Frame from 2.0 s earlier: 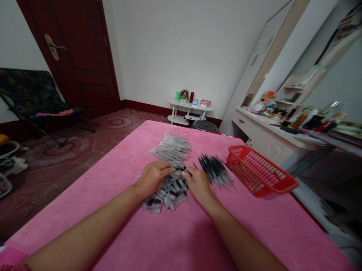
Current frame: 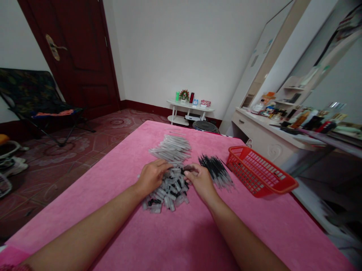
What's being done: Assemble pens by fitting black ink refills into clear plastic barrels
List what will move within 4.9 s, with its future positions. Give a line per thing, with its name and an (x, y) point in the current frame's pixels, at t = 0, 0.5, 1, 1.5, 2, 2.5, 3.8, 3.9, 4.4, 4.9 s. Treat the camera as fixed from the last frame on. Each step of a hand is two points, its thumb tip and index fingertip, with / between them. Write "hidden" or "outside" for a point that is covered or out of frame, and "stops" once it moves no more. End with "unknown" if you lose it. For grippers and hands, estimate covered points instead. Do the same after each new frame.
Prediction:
clear and black pen cap: (186, 172) (185, 170) (184, 170) (185, 169) (184, 171) (185, 169) (191, 168) (192, 168) (194, 165) (184, 170)
right hand: (185, 172)/(185, 170) (184, 172)/(185, 170) (184, 173)/(185, 171) (185, 168)/(185, 177) (183, 172)/(185, 176) (185, 170)/(185, 180) (191, 162)/(191, 171) (191, 161)/(192, 170) (194, 161)/(196, 169) (183, 174)/(183, 172)

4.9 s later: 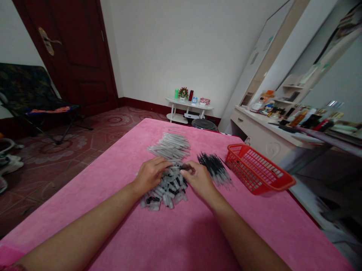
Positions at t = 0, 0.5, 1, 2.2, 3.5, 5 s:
clear plastic pen barrel: (173, 166) (174, 167) (151, 148) (157, 159) (169, 163) (162, 161)
clear and black pen cap: (183, 168) (182, 168) (148, 141) hidden hidden hidden
left hand: (166, 168)/(173, 166) (167, 170)/(174, 169) (156, 152)/(153, 147) (165, 157)/(161, 155) (174, 166)/(166, 162) (159, 164)/(166, 162)
right hand: (182, 171)/(181, 170) (182, 170)/(184, 180) (187, 178)/(182, 174) (185, 169)/(182, 169) (182, 179)/(185, 183) (200, 171)/(202, 169)

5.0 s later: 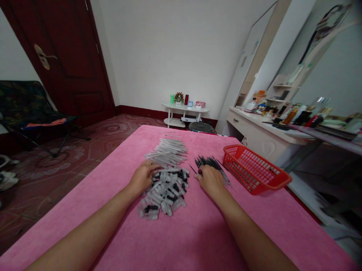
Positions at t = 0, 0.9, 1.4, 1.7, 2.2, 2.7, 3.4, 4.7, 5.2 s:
clear plastic pen barrel: (159, 167) (164, 167) (164, 168) (167, 170) (148, 153) (153, 163) (164, 169) (171, 170) (170, 170)
black ink refill: (195, 172) (188, 172) (187, 171) (177, 172) (148, 156) (152, 164) (164, 169) (171, 170) (171, 170)
clear and black pen cap: hidden hidden hidden hidden hidden (184, 182) (186, 175) stops
left hand: (157, 171)/(164, 169) (154, 169)/(160, 168) (154, 169)/(161, 169) (161, 173)/(168, 171) (149, 160)/(151, 157) (153, 165)/(158, 162) (157, 171)/(165, 168) (158, 174)/(166, 171) (158, 174)/(166, 171)
right hand: (197, 175)/(200, 173) (198, 174)/(195, 175) (199, 174)/(196, 175) (192, 176)/(189, 177) (187, 177)/(183, 176) (186, 186)/(181, 183) (185, 180)/(184, 179) (187, 175)/(185, 173) (186, 176)/(184, 174)

